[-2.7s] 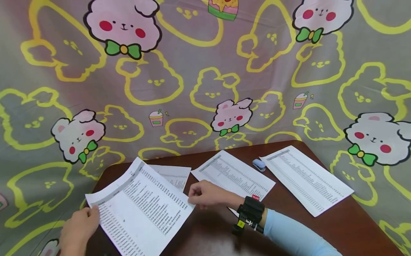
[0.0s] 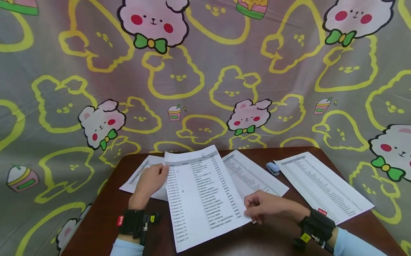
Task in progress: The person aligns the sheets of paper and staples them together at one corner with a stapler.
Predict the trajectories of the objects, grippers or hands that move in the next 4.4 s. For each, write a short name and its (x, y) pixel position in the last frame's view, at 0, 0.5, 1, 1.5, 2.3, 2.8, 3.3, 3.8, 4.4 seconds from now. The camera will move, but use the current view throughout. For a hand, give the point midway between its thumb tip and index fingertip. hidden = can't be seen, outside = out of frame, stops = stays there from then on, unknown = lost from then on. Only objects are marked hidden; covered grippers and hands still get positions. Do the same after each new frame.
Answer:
printed paper sheet: (202, 196) (211, 198) (217, 201) (224, 207) (231, 215) (234, 220) (236, 221) (235, 224) (236, 225)
left hand: (159, 169) (170, 171) (178, 171) (187, 174) (193, 182) (197, 186) (200, 189) (200, 192) (199, 193)
right hand: (237, 211) (244, 223) (249, 232) (256, 239) (264, 247) (266, 250) (268, 253) stops

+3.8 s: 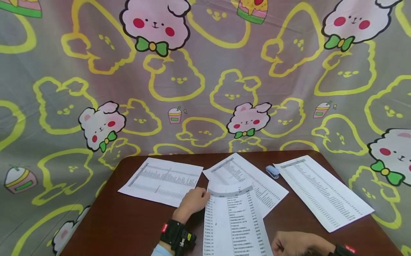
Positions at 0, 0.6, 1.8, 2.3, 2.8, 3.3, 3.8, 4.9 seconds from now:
left hand: (199, 194) (199, 195) (192, 193) (186, 189) (175, 189) (164, 187) (162, 188) (157, 189)
right hand: (269, 255) outside (263, 242) (255, 219) (249, 211) (237, 202) (228, 188) (217, 182)

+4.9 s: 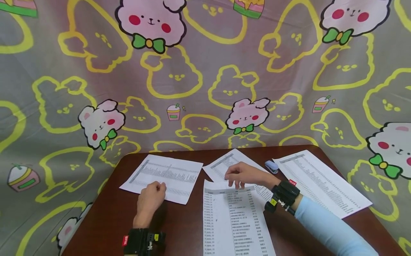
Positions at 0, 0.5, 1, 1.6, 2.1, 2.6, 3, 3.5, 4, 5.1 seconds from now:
left hand: (157, 186) (155, 186) (153, 188) (146, 192) (140, 192) (141, 195) (143, 197) (142, 194) (145, 196) (146, 198)
right hand: (216, 178) (214, 175) (212, 173) (208, 168) (203, 164) (198, 160) (196, 161) (193, 158) (191, 160) (190, 162)

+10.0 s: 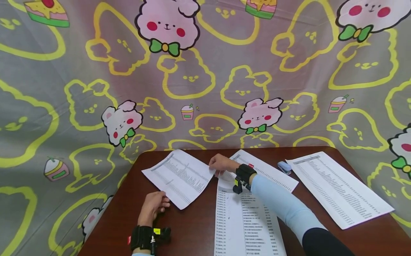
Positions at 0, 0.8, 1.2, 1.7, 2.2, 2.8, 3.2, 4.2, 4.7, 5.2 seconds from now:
printed paper sheet: (180, 178) (183, 177) (188, 176) (193, 172) (197, 169) (199, 167) (203, 166) (217, 170) (221, 175) (226, 181)
left hand: (159, 192) (159, 191) (161, 187) (164, 182) (165, 181) (166, 178) (170, 175) (182, 179) (186, 182) (191, 186)
right hand: (201, 167) (204, 170) (209, 171) (214, 171) (219, 176) (223, 182) (228, 184) (240, 190) (245, 197) (250, 203)

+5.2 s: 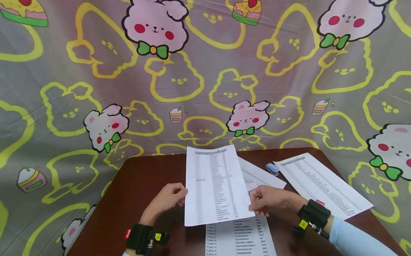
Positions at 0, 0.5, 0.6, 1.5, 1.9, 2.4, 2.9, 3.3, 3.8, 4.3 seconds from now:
printed paper sheet: (216, 184) (222, 192) (223, 193) (230, 201) (231, 201) (232, 205) (235, 209) (235, 215) (237, 221) (237, 223)
left hand: (180, 191) (184, 197) (185, 199) (191, 205) (193, 206) (193, 210) (195, 215) (196, 220) (197, 226) (197, 230)
right hand: (241, 206) (248, 214) (249, 215) (256, 224) (258, 228) (260, 233) (264, 240) (267, 246) (268, 252) (269, 254)

